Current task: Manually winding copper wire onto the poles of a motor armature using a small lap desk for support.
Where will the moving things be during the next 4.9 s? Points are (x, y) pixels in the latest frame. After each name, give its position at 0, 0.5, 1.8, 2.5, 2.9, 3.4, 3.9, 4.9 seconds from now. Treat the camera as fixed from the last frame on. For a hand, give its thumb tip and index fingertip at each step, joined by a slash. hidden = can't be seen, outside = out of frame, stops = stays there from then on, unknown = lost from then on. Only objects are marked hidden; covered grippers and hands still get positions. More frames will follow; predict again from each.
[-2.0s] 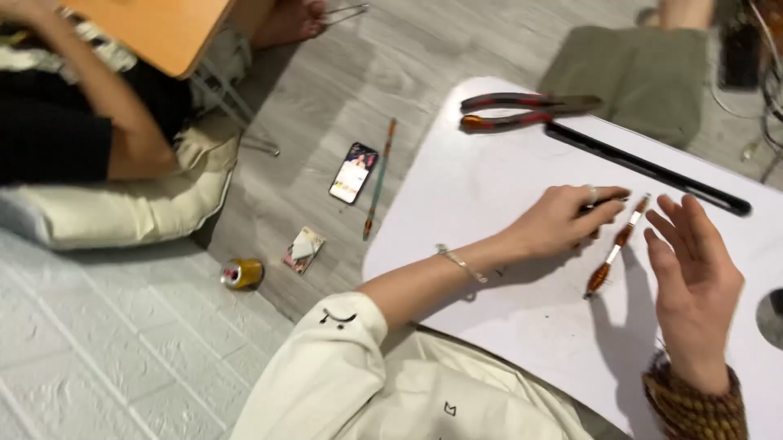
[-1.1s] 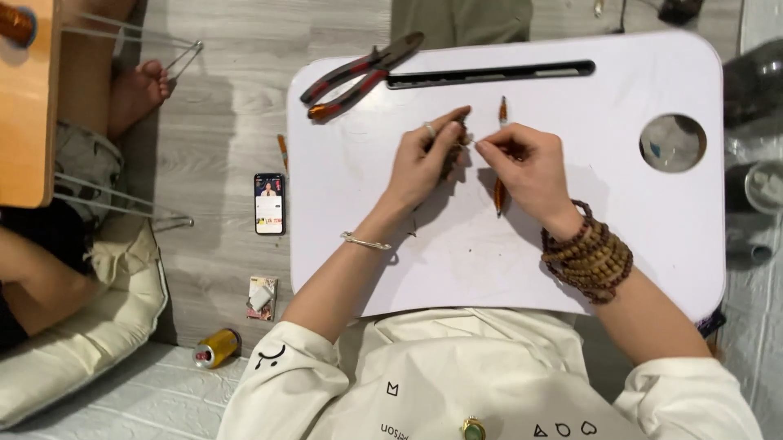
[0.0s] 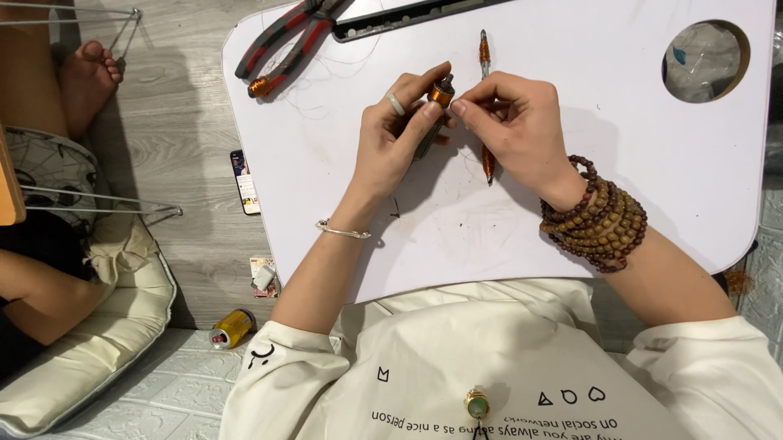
left hand: (441, 109)/(448, 70) (453, 117)/(452, 72) (441, 106)/(448, 73) (444, 106)/(447, 74) (435, 100)/(446, 70) stops

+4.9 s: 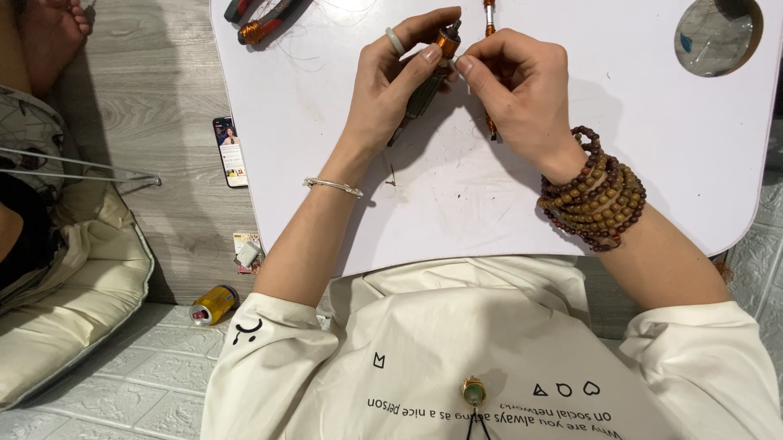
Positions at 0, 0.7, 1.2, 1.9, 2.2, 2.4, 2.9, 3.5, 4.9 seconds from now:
motor armature with copper commutator: (431, 79) (429, 83) (417, 128) (411, 234) (411, 232) (406, 223) (384, 243) (387, 241) (376, 253)
left hand: (444, 54)/(453, 15) (430, 51)/(456, 22) (439, 145)/(465, 72) (451, 252)/(492, 198) (448, 250)/(478, 193) (453, 250)/(483, 172) (431, 276)/(464, 196) (428, 276)/(466, 214) (423, 268)/(468, 167)
right hand: (460, 65)/(461, 67) (458, 69)/(456, 72) (470, 139)/(474, 142) (531, 230)/(535, 224) (529, 230)/(526, 218) (526, 212)/(524, 200) (501, 215)/(503, 207) (493, 223)/(489, 219) (546, 245)/(537, 241)

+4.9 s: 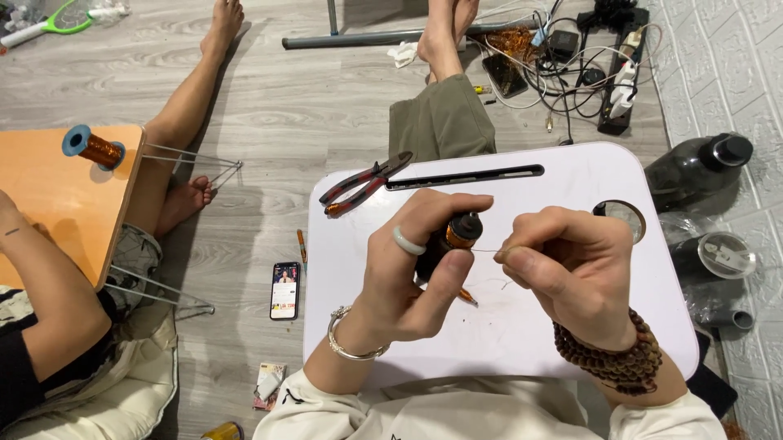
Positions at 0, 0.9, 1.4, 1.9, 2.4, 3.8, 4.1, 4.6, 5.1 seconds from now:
motor armature with copper commutator: (447, 242) (447, 233) (471, 240) (460, 239) (438, 243) (310, 213) (305, 214) (402, 196) (439, 195)
thin copper wire strand: (492, 252) (493, 236) (499, 229) (504, 222) (504, 207) (476, 194) (476, 197) (474, 191) (481, 197)
left hand: (464, 253)/(483, 205) (465, 239)/(471, 199) (487, 252)/(492, 207) (475, 246)/(481, 208) (457, 244)/(463, 212) (332, 210)/(321, 167) (325, 212)/(314, 169) (415, 200)/(422, 161) (449, 204)/(454, 169)
right hand: (515, 262)/(511, 256) (503, 257)/(517, 212) (485, 248)/(499, 242) (515, 228)/(525, 225) (515, 204)/(526, 202) (501, 195)/(495, 178) (500, 207)/(497, 193) (491, 195)/(491, 181) (490, 189)/(493, 175)

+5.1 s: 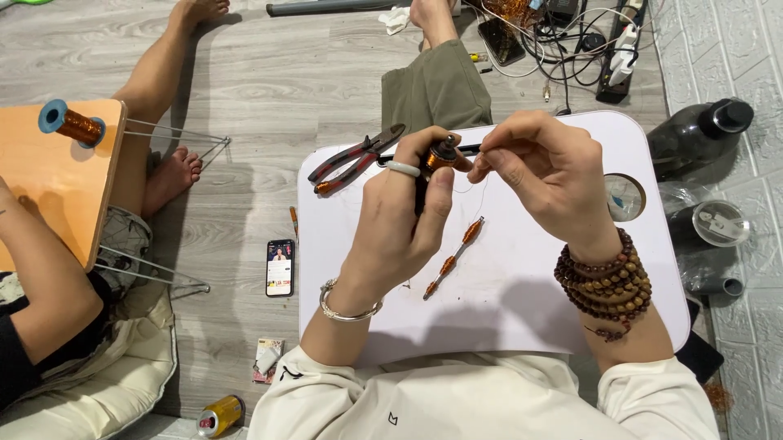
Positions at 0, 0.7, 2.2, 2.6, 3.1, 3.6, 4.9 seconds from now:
motor armature with copper commutator: (434, 165) (425, 160) (459, 185) (453, 192) (459, 188) (459, 193) (460, 183)
left hand: (445, 175)/(450, 137) (436, 170)/(443, 134) (454, 184)/(481, 143) (469, 207)/(484, 147) (459, 193)/(481, 146) (452, 200)/(480, 143) (459, 198)/(482, 143)
right hand: (487, 159)/(490, 145) (486, 151)/(487, 141) (485, 196)/(479, 186) (488, 205)/(483, 196) (487, 204)/(487, 195) (487, 218)/(487, 211) (487, 196)/(484, 190)

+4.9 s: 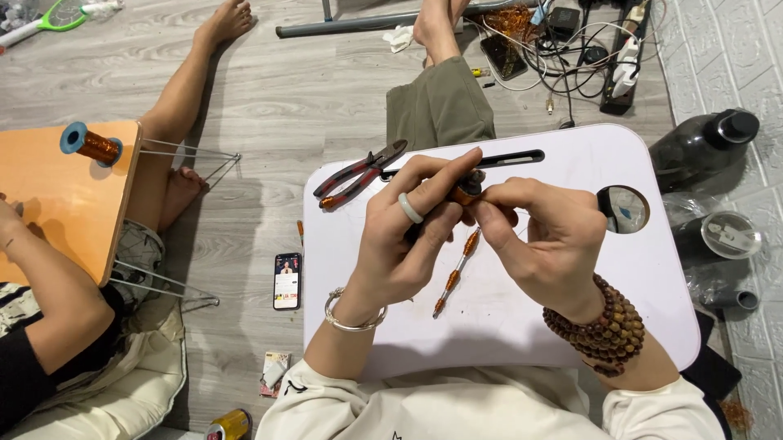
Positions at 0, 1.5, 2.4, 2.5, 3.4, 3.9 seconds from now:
motor armature with copper commutator: (455, 199) (454, 204) (443, 202) (446, 200) (446, 208) (436, 206)
left hand: (456, 213)/(476, 160) (449, 205)/(477, 165) (467, 213)/(461, 154) (457, 209)/(458, 159) (463, 221)/(473, 165) (459, 216)/(474, 167)

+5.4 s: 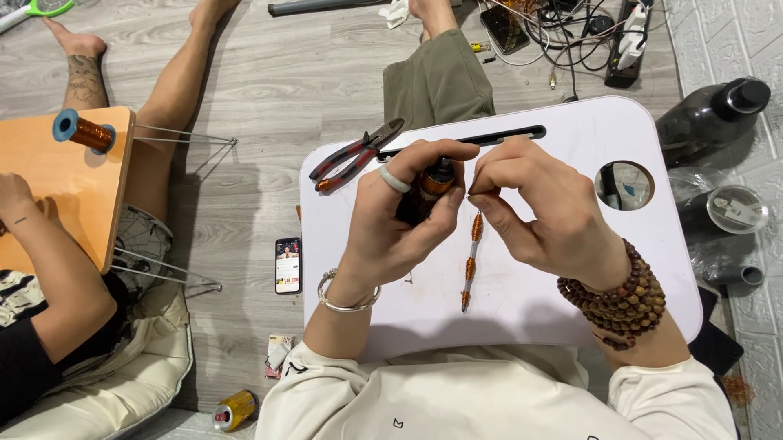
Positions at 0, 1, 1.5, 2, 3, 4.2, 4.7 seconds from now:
motor armature with copper commutator: (428, 188) (429, 185) (432, 185) (430, 187) (427, 194) (434, 204) (437, 208)
left hand: (456, 199)/(470, 155) (461, 194)/(469, 146) (467, 196)/(470, 150) (464, 196)/(466, 152) (456, 182)/(464, 153) (466, 191)/(471, 169) (471, 199)/(474, 174)
right hand: (476, 199)/(480, 188) (488, 187)/(483, 177) (477, 200)/(483, 189) (491, 184)/(476, 189) (476, 188)/(458, 188) (474, 188)/(482, 186) (496, 185)/(496, 183)

